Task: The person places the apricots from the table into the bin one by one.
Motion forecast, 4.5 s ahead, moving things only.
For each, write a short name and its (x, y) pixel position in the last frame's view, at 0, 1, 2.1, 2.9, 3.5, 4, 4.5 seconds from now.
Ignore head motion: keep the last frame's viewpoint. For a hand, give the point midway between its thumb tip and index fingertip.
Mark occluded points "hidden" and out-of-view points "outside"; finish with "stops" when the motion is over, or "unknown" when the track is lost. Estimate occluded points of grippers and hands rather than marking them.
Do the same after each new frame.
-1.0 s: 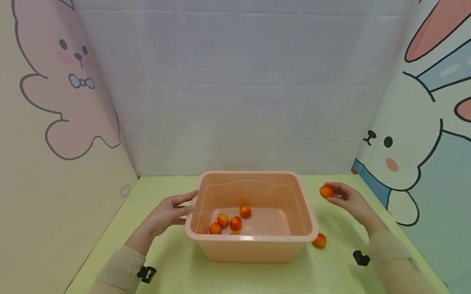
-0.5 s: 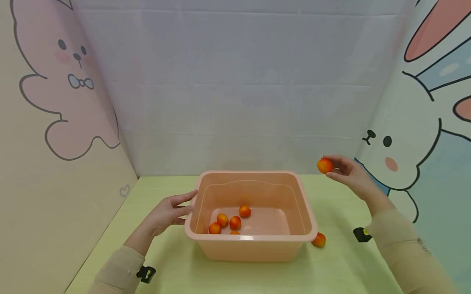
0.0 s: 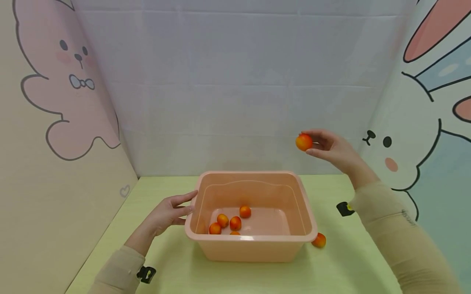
red-orange apricot: (304, 142) (247, 161) (242, 195) (249, 225) stops
right hand: (303, 144) (245, 162) (241, 198) (244, 209) (242, 180) (264, 166) (291, 170)

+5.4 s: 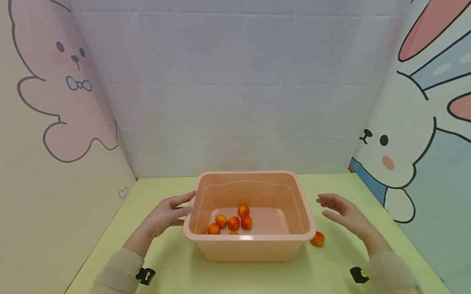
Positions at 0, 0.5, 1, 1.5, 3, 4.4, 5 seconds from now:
red-orange apricot: (317, 238) (317, 238) (317, 238) (318, 239) (323, 174) (243, 164) (229, 180)
right hand: (319, 204) (318, 222) (315, 231) (314, 234) (321, 175) (241, 165) (227, 182)

